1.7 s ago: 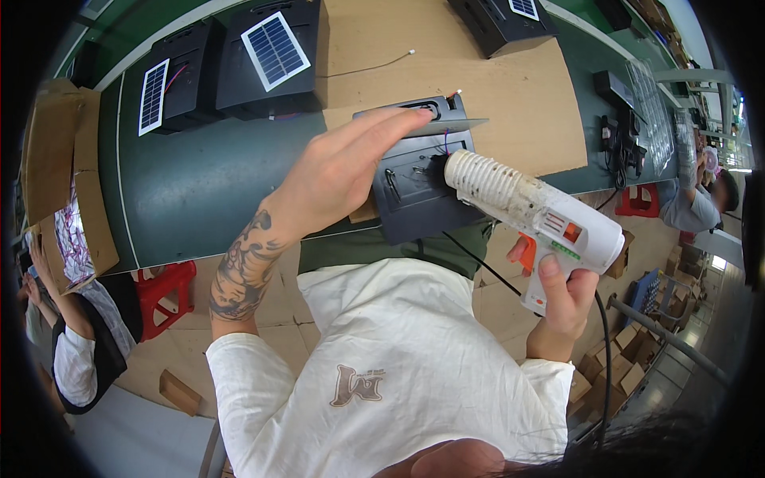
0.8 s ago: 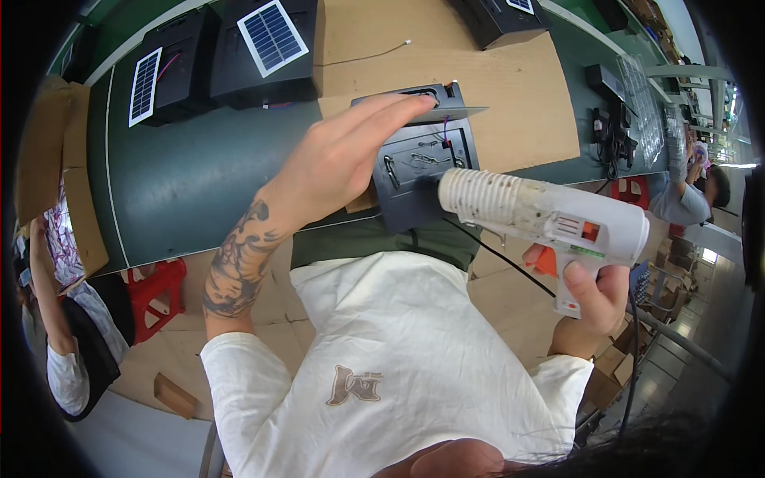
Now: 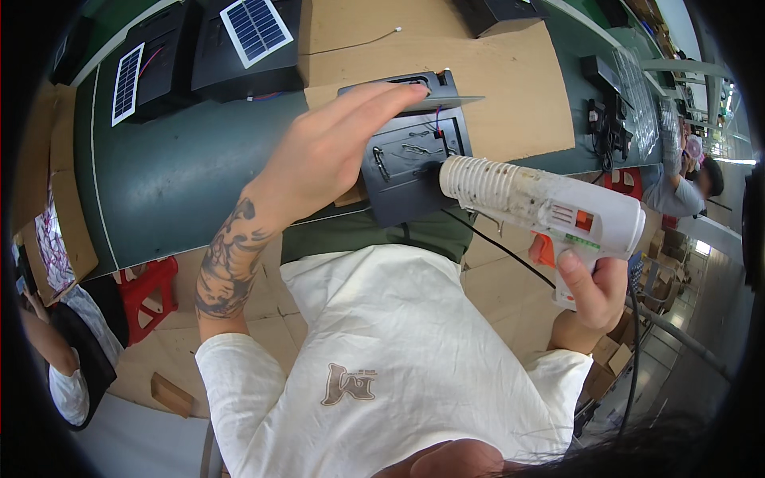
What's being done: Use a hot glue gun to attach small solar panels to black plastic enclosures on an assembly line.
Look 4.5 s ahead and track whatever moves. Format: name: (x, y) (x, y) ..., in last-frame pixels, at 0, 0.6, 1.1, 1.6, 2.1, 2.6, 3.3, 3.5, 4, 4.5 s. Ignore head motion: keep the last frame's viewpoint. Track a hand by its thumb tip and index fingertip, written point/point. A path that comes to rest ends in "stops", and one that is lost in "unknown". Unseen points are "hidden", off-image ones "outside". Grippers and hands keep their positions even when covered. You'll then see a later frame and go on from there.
white hot glue gun: (547, 207) (557, 209) (524, 196) (568, 215) (561, 239) (545, 224) (550, 185) (543, 183) (568, 176) (553, 158)
black plastic enclosure: (409, 153) (410, 151) (406, 151) (405, 151) (407, 143) (403, 138) (427, 139) (417, 157) (424, 93) (419, 82)
small white-framed solar panel: (433, 104) (434, 102) (433, 104) (430, 102) (416, 145) (406, 147) (425, 143) (410, 158) hidden hidden
left hand: (365, 126)/(419, 92) (355, 127)/(418, 92) (371, 118)/(414, 94) (373, 116)/(416, 95) (381, 192)/(415, 166) (360, 208)/(403, 170) (351, 195)/(453, 155) (345, 151)/(454, 165) (382, 92)/(396, 73) (360, 49)/(402, 58)
right hand: (564, 262)/(565, 206) (571, 262)/(577, 212) (543, 258)/(542, 203) (590, 283)/(602, 212) (582, 281)/(568, 229) (570, 259)/(547, 214) (564, 221)/(545, 190) (558, 218)/(536, 187) (573, 222)/(559, 185) (574, 205)/(549, 155)

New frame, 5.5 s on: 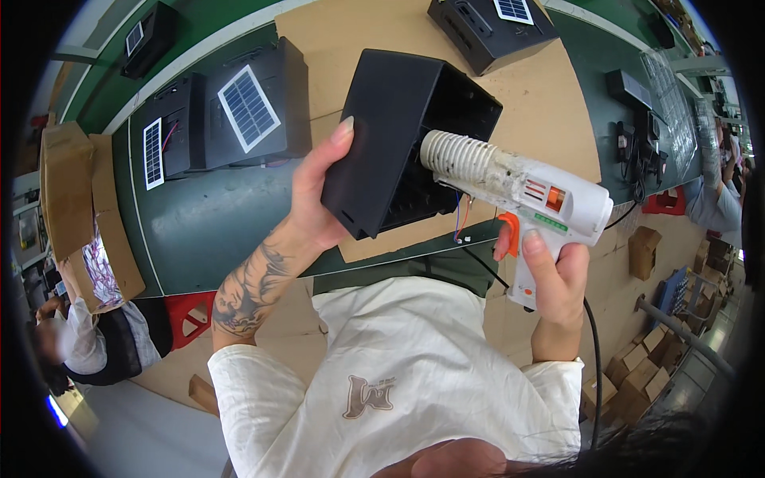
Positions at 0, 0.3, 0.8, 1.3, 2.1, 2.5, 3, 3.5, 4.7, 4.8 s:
white hot glue gun: (524, 189) (523, 188) (524, 188) (484, 221) (574, 165) (589, 177) (562, 187) (591, 167) (604, 159) (603, 160)
black plastic enclosure: (404, 143) (404, 144) (402, 141) (387, 149) outside outside outside outside hidden hidden
black plastic enclosure: outside outside outside outside outside outside outside hidden (393, 216) (392, 217)
small white-framed solar panel: outside outside outside outside outside outside outside hidden (372, 219) (373, 221)
left hand: (334, 130)/(385, 121) (334, 129)/(383, 121) (332, 125)/(375, 118) (323, 139)/(361, 120) outside outside outside outside (377, 271)/(411, 200) (378, 271)/(410, 200)
right hand: (529, 236)/(513, 212) (527, 237)/(514, 220) (528, 240)/(518, 206) (484, 271)/(495, 221) (560, 195)/(568, 164) (584, 202)/(576, 170) (572, 212)/(548, 190) (588, 195)/(576, 167) (599, 181)/(595, 156) (599, 181)/(594, 156)

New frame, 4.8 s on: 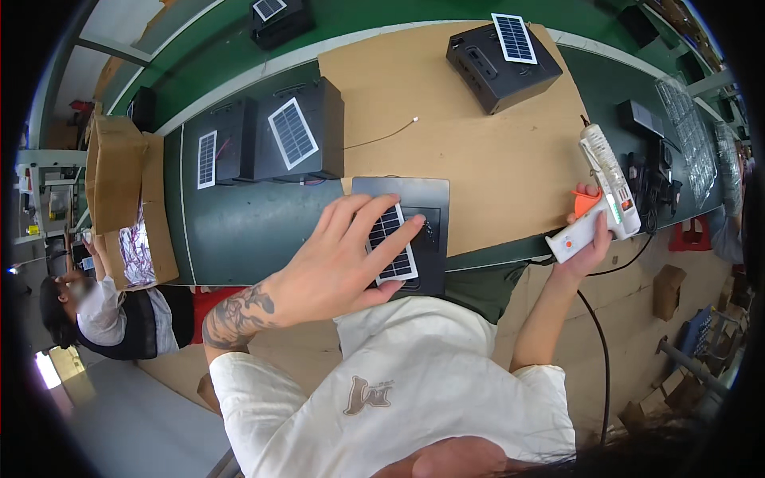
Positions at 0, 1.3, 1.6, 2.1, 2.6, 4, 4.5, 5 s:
white hot glue gun: (608, 191) (487, 243) (486, 240) (495, 247) (508, 256) (511, 249) (502, 254) (472, 234)
small white-framed solar panel: (392, 243) (352, 249) (366, 254) (365, 258) (372, 262) (379, 259) (384, 263) (371, 244)
left hand: (388, 282)/(417, 222) (345, 297)/(332, 214) (363, 303)/(349, 229) (365, 305)/(349, 234) (377, 304)/(356, 237) (378, 301)/(353, 235) (385, 298)/(365, 243) (379, 276)/(363, 222)
right hand: (604, 212)/(601, 189) (521, 281)/(502, 245) (515, 283)/(505, 242) (522, 291)/(519, 246) (529, 306)/(531, 253) (521, 305)/(540, 240) (510, 313)/(531, 247) (475, 309)/(505, 243)

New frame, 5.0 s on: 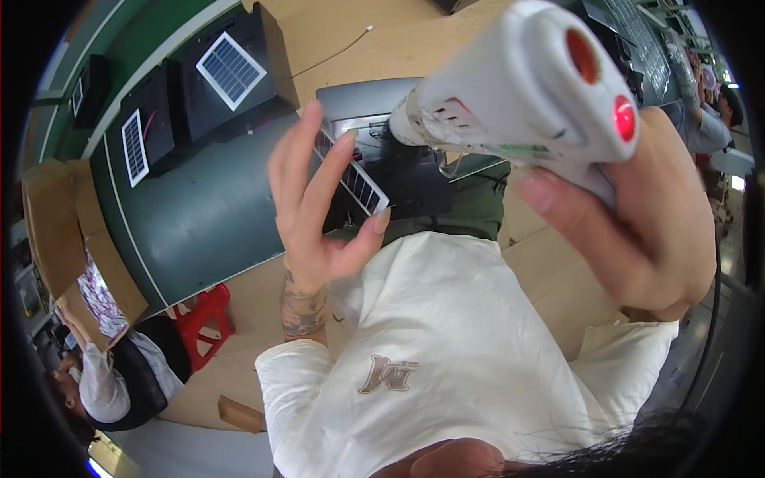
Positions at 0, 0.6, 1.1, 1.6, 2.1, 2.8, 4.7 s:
white hot glue gun: (520, 102) (573, 147) (551, 143) (539, 153) (548, 146) (563, 135) (512, 124)
black plastic enclosure: (382, 153) (382, 153) (382, 153) (382, 153) (382, 153) (346, 136) (388, 125)
small white-framed solar panel: (351, 173) (338, 171) (364, 155) (375, 150) (376, 152) hidden hidden
left hand: (381, 203)/(349, 134) (369, 175)/(335, 114) (380, 165)/(359, 115) (399, 183)/(351, 129) (436, 237)/(398, 155) (244, 181)/(288, 130) (282, 161)/(338, 123)
right hand: (549, 193)/(559, 108) (617, 190)/(583, 146) (592, 170)/(549, 139) (581, 174)/(538, 145) (581, 175)/(550, 143) (597, 189)/(562, 139) (541, 156)/(516, 143)

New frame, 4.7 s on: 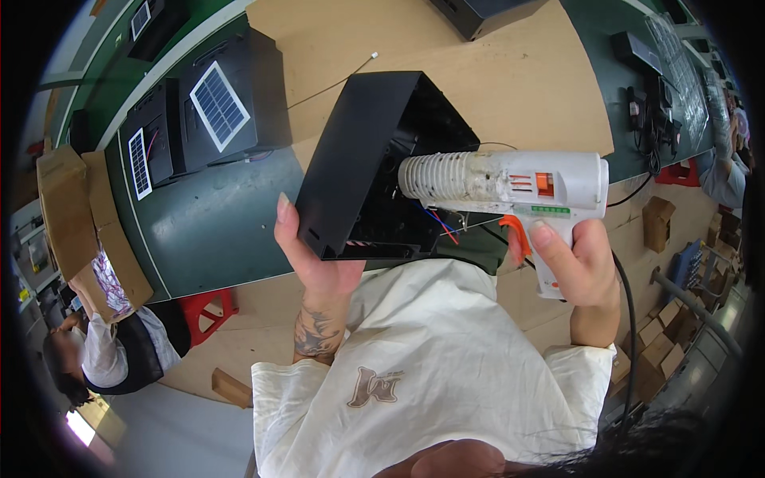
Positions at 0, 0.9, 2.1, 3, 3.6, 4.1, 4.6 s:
white hot glue gun: (512, 188) (491, 224) (574, 134) (560, 150) (604, 134) (604, 130) (600, 125)
black plastic enclosure: (382, 167) (381, 169) outside outside hidden hidden hidden
black plastic enclosure with solar panel: hidden hidden outside outside (567, 16) (575, 1) (575, 1)
black plastic enclosure: (157, 25) (157, 25) (157, 25) (157, 25) (157, 25) outside outside
left hand: (270, 205)/(329, 164) (273, 213)/(330, 169) outside outside (603, 40)/outside outside outside
right hand: (535, 230)/(514, 208) (509, 277)/(503, 226) (589, 169)/(564, 145) (572, 187)/(549, 163) (597, 167)/(589, 140) (603, 165)/(592, 136) (604, 153)/(592, 125)

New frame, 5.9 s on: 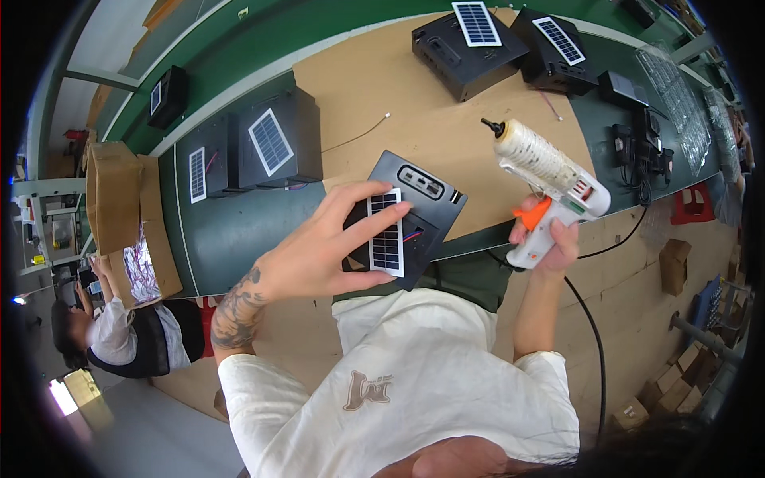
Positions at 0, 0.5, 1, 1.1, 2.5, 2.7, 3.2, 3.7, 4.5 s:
white hot glue gun: (556, 179) (551, 239) (493, 211) (488, 209) (491, 216) (494, 216) (514, 234) (523, 236) (516, 237)
small white-framed solar panel: (386, 233) (370, 249) (368, 259) (368, 260) (369, 259) (369, 260) (368, 259) (373, 257) (374, 256)
left hand: (382, 279)/(409, 213) (397, 286)/(365, 229) (409, 294)/(346, 250) (410, 294)/(347, 251) (409, 294)/(350, 249) (410, 294)/(350, 249) (410, 293)/(350, 250) (409, 291)/(362, 247) (409, 291)/(365, 247)
right hand: (559, 224)/(542, 185) (577, 280)/(558, 221) (533, 235)/(508, 212) (526, 232)/(506, 212) (521, 247)/(513, 215) (524, 248)/(516, 212) (544, 281)/(539, 218) (536, 292)/(551, 226) (521, 289)/(544, 230)

